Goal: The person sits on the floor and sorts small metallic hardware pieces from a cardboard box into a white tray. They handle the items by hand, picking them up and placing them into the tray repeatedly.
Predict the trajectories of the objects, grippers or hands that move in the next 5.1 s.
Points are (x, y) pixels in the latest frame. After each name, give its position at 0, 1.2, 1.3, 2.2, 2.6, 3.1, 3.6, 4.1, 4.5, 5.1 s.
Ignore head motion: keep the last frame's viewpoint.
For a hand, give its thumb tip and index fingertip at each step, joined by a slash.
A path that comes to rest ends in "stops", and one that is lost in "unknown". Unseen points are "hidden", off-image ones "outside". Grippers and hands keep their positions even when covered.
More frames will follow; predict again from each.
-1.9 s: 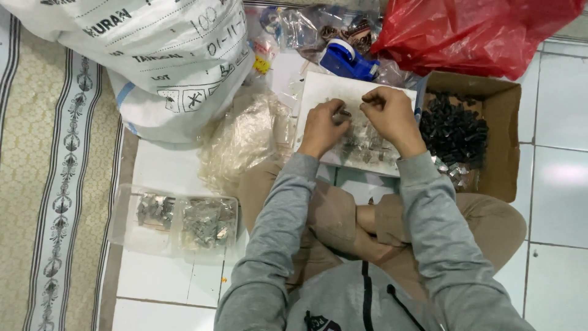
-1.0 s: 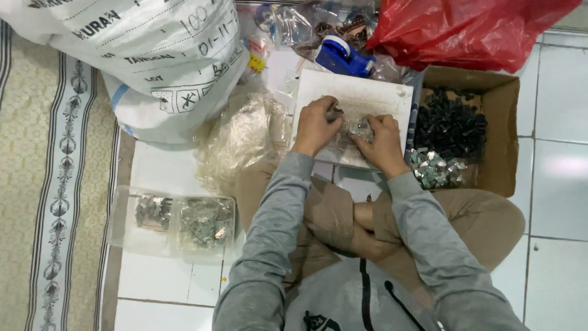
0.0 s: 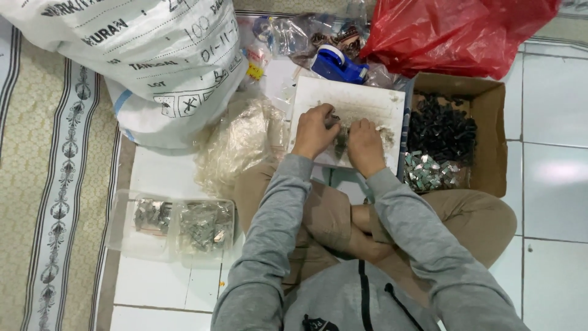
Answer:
small metal stapler: (332, 120) (333, 120) (335, 122) (337, 125) (332, 128) (327, 132) (326, 133) (325, 133) (324, 131) hidden
left hand: (338, 126)/(333, 111) (338, 129)/(335, 112) (338, 128)/(336, 111) (343, 131)/(342, 112) (354, 140)/(352, 121) (335, 134)/(327, 129) (336, 131)/(336, 126) stops
right hand: (355, 135)/(357, 131) (361, 124)/(361, 122) (359, 123)/(357, 121) (353, 119)/(352, 104) (361, 125)/(360, 111) (346, 148)/(351, 123) (351, 134)/(356, 129) (356, 132)/(357, 129) (356, 130)/(363, 117) (348, 148)/(360, 122)

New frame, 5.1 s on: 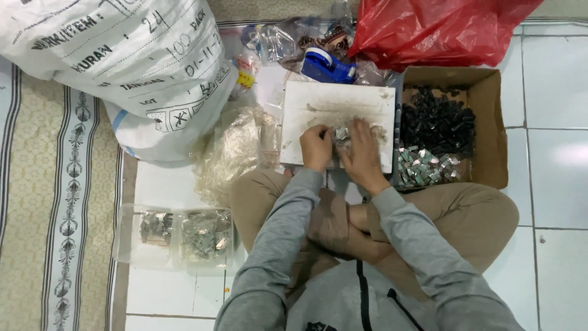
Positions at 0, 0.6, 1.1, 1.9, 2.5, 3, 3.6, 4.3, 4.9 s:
small clear bag of metal pieces: (341, 136) (339, 138) (342, 138) (305, 128) (164, 227) (159, 221) stops
small metal stapler: hidden hidden hidden (278, 149) (156, 255) hidden hidden hidden hidden
left hand: (328, 130)/(329, 128) (328, 132)/(326, 125) (329, 134)/(332, 126) (282, 141)/(282, 132) (156, 247)/(153, 242) (164, 239)/(167, 239) (316, 163)/(308, 148) (413, 152)/(408, 149) (409, 160)/(408, 163)
right hand: (340, 147)/(350, 120) (337, 152)/(343, 127) (339, 150)/(353, 127) (316, 123)/(319, 112) (158, 223)/(151, 215) (215, 177)/(210, 168) (412, 153)/(413, 141) (428, 163)/(429, 150) (424, 156)/(424, 157)

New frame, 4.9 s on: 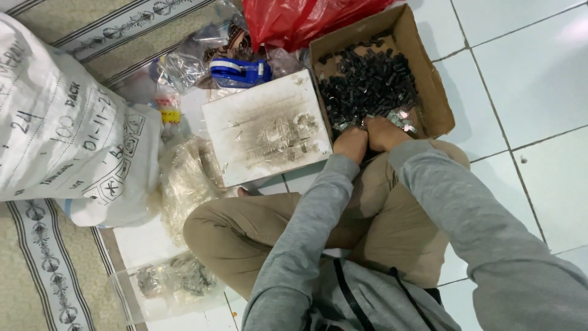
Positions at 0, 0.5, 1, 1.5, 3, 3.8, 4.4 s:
bunch of shiny metal pieces: hidden hidden hidden (365, 138) (279, 133) (259, 135) (249, 139)
left hand: (357, 139)/(359, 141) (357, 140)/(358, 143) (356, 143)/(356, 145) (360, 138)/(361, 132) (274, 135)/(275, 130) (247, 146)/(243, 134) (242, 141)/(242, 132)
right hand: (369, 131)/(370, 130) (369, 137)/(369, 138) (362, 138)/(365, 137) (368, 146)/(368, 135) (282, 135)/(284, 130) (275, 123)/(267, 116) (254, 142)/(247, 128)

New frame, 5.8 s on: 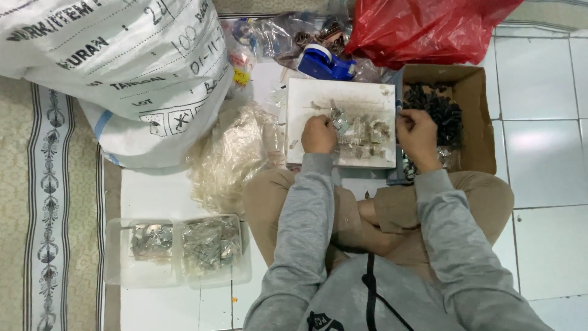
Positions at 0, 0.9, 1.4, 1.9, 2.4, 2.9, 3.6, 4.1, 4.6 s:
bunch of shiny metal pieces: (338, 120) (339, 122) (339, 122) (339, 122) (339, 122) (339, 122) (350, 124) (359, 122) (351, 122)
bunch of shiny metal pieces: hidden hidden (413, 155) (423, 154) (421, 151) (386, 130) (362, 123) hidden hidden
left hand: (329, 124)/(329, 125) (407, 149)/(409, 147) (420, 150)/(418, 143) (417, 157)/(414, 154) (425, 154)/(417, 152) (391, 132)/(386, 128) (326, 123)/(322, 102) (337, 124)/(343, 104) (392, 156)/(392, 155)
right hand: (399, 121)/(400, 114) (408, 146)/(406, 155) (417, 159)/(416, 161) (435, 159)/(431, 151) (425, 157)/(422, 149) (388, 136)/(387, 127) (376, 130)/(376, 111) (376, 123)/(368, 110) (416, 152)/(410, 155)

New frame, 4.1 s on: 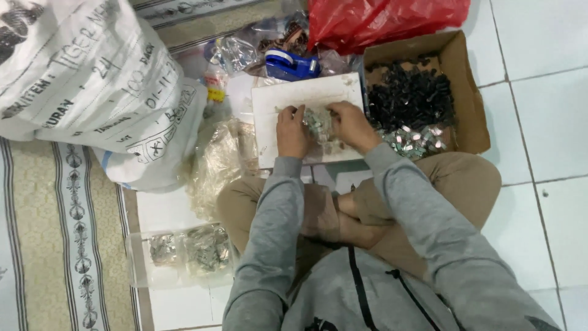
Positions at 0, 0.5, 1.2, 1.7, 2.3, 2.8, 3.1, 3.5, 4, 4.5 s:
bunch of shiny metal pieces: (316, 122) (306, 124) stops
bunch of shiny metal pieces: hidden hidden hidden (404, 134) (385, 132) (309, 120) (308, 120) hidden hidden hidden
left hand: (302, 126)/(303, 106) (378, 145)/(379, 144) (379, 143)/(379, 148) (391, 140)/(394, 147) (374, 132)/(378, 127) (299, 120)/(299, 112) (292, 126)/(289, 114) (304, 139)/(296, 119) (298, 135)/(296, 118) (342, 139)/(345, 128)
right hand: (336, 118)/(327, 107) (410, 135)/(406, 139) (396, 140)/(395, 144) (410, 140)/(409, 140) (392, 135)/(393, 131) (313, 124)/(314, 120) (324, 123)/(319, 109) (319, 130)/(315, 116) (322, 127)/(317, 115) (411, 138)/(411, 133)

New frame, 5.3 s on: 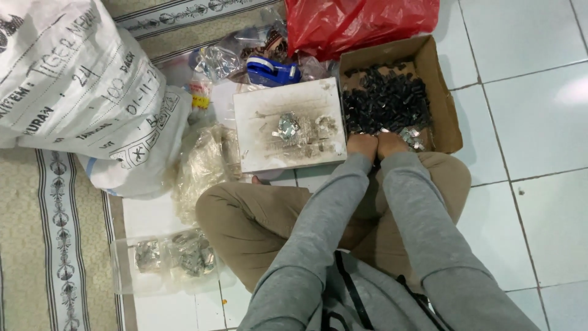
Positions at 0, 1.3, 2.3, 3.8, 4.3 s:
empty clear plastic bag: hidden hidden hidden (230, 93) (274, 121)
left hand: (368, 143)/(369, 149) (278, 137)/(273, 131) (234, 129)/(236, 128) (229, 98)/(223, 93) (263, 124)/(263, 116)
right hand: (382, 137)/(384, 142) (304, 120)/(305, 121) (302, 133)/(304, 127) (304, 133)/(307, 129) (301, 130)/(294, 122)

